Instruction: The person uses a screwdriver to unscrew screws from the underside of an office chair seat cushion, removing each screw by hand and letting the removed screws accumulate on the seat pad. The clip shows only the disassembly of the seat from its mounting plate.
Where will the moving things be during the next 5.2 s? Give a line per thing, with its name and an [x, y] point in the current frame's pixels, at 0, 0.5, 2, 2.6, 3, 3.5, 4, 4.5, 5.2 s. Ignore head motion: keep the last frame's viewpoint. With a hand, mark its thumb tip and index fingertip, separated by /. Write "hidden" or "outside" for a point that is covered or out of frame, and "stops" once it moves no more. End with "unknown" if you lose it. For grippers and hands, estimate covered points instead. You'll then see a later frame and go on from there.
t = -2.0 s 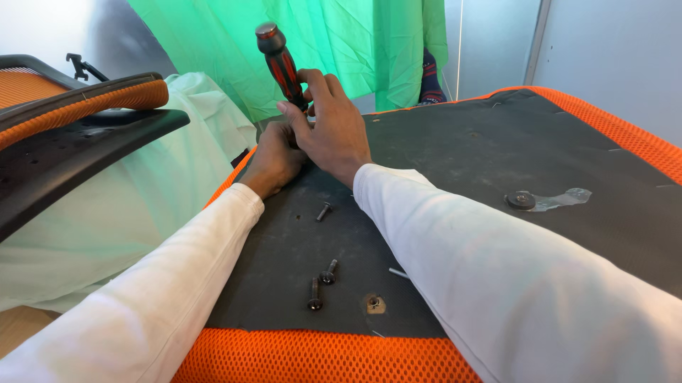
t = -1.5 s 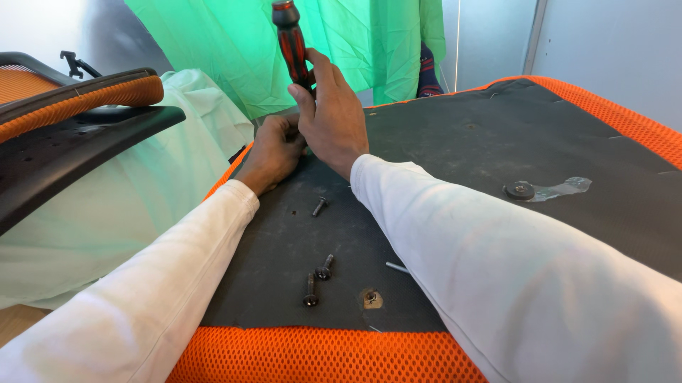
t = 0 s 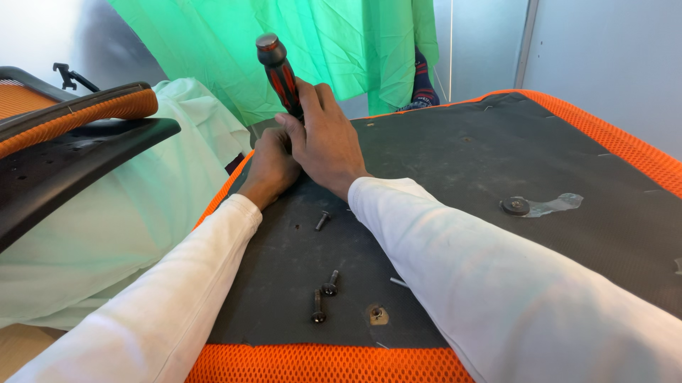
red and black screwdriver: [289, 96] [289, 97] [303, 90] [296, 90] [297, 90] [288, 92] [294, 86] [296, 86] [288, 93]
left hand: [306, 144]/[303, 152] [309, 144]/[304, 150] [308, 147]/[305, 141] [310, 149]/[307, 142] [310, 146]/[306, 140] [306, 140]/[299, 147] [307, 147]/[314, 140] [313, 150]/[311, 145] [312, 151]/[306, 150]
right hand: [281, 117]/[294, 78] [279, 118]/[293, 81] [289, 108]/[309, 69] [289, 111]/[304, 72] [288, 112]/[302, 79] [285, 115]/[297, 79] [290, 103]/[300, 71] [292, 103]/[302, 64] [282, 107]/[294, 74]

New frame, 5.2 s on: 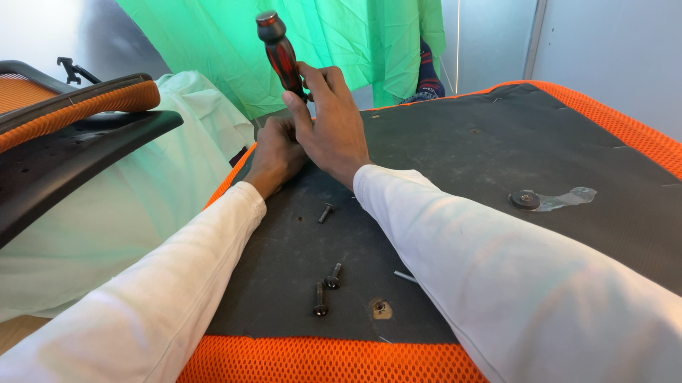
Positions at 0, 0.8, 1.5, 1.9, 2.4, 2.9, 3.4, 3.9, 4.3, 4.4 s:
red and black screwdriver: [291, 81] [301, 84] [287, 84] [282, 90] [295, 80] [300, 71] [311, 63] [316, 60] [306, 50] [304, 49]
left hand: [315, 142]/[310, 140] [314, 138]/[311, 136] [319, 141]/[308, 137] [320, 143]/[311, 141] [319, 135]/[308, 139] [319, 143]/[322, 140] [289, 124]/[299, 116] [313, 124]/[316, 129] [322, 128]/[316, 135] [325, 126]/[322, 124]
right hand: [285, 95]/[297, 61] [281, 101]/[304, 60] [288, 104]/[294, 62] [282, 107]/[289, 81] [295, 97]/[304, 62] [289, 78]/[309, 45] [310, 64]/outside [309, 67]/outside [288, 41]/outside [290, 42]/outside

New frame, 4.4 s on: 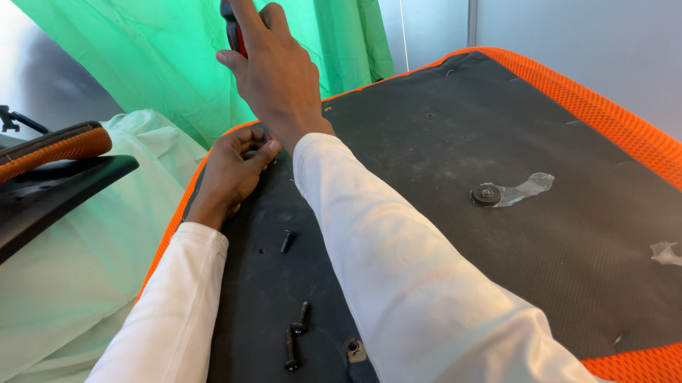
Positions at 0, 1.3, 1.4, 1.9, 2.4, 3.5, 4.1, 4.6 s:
red and black screwdriver: [242, 62] [205, 84] [206, 82] [203, 85] [205, 83] [218, 80] [216, 82] [225, 86]
left hand: [280, 142]/[278, 140] [274, 136]/[259, 110] [273, 143]/[262, 115] [273, 138]/[262, 113] [263, 153]/[253, 150] [268, 144]/[265, 148] [270, 144]/[264, 143] [270, 147]/[258, 155]
right hand: [226, 55]/outside [191, 96]/[188, 14] [192, 95]/[191, 15] [190, 98]/[191, 20] [196, 99]/[196, 28] [210, 96]/[214, 26] [209, 97]/[210, 29] [200, 93]/[217, 28]

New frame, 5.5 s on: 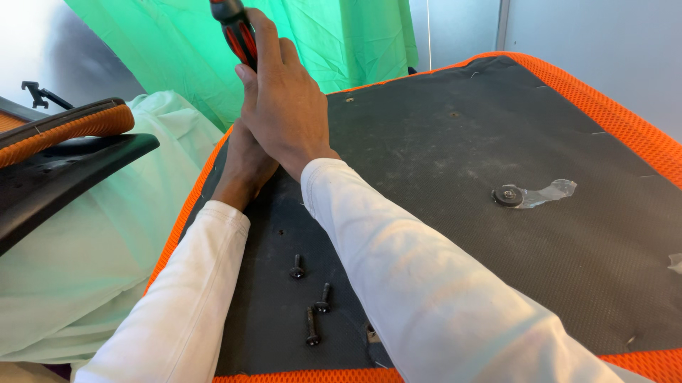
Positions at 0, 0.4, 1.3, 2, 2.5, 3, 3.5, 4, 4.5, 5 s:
red and black screwdriver: [250, 60] [255, 56] [264, 61] [260, 59] [249, 54] [272, 62] [260, 67] [266, 61] stops
left hand: [293, 120]/[285, 104] [295, 124]/[286, 110] [292, 133]/[291, 126] [295, 127]/[291, 129] [296, 134]/[291, 133] [298, 138]/[296, 132] [299, 138]/[294, 128] [298, 130]/[290, 128] stops
right hand: [239, 68]/[252, 9] [248, 65]/[260, 11] [244, 72]/[273, 10] [252, 68]/[265, 12] [193, 35]/outside [248, 67]/[276, 2] [244, 69]/[262, 19] [255, 72]/[273, 14] [260, 74]/[274, 14] [264, 71]/[274, 10]

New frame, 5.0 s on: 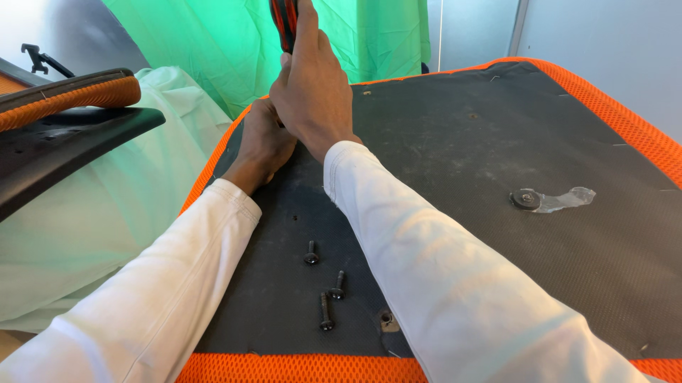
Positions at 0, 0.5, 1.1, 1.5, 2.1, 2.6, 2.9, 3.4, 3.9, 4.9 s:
red and black screwdriver: [290, 45] [295, 49] [299, 47] [302, 49] [307, 52] [292, 52] [298, 49] [296, 49] [292, 54] [287, 56]
right hand: [283, 55]/outside [276, 61]/[302, 10] [280, 56]/[310, 4] [283, 61]/[314, 13] [283, 57]/[317, 12] [273, 63]/[300, 21] [283, 53]/[303, 12] [289, 57]/[309, 14] [275, 59]/[301, 14] [277, 72]/[293, 35]

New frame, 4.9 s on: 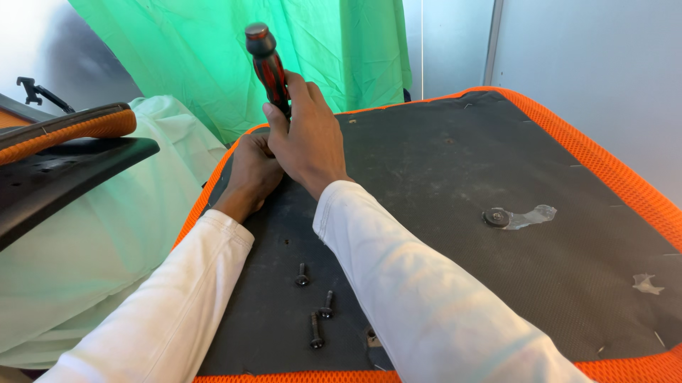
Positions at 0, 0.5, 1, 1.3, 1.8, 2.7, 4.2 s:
red and black screwdriver: [277, 94] [272, 95] [292, 99] [294, 95] [300, 89] [299, 88] [297, 78]
left hand: [296, 154]/[296, 154] [298, 155]/[302, 150] [300, 159]/[292, 161] [300, 160]/[302, 153] [299, 160]/[302, 153] [273, 158]/[287, 140] [296, 150]/[302, 140]
right hand: [269, 108]/[282, 74] [270, 103]/[280, 63] [264, 105]/[300, 53] [276, 102]/[303, 59] [287, 87]/[322, 31] [292, 85]/[316, 43] [291, 78]/[311, 27]

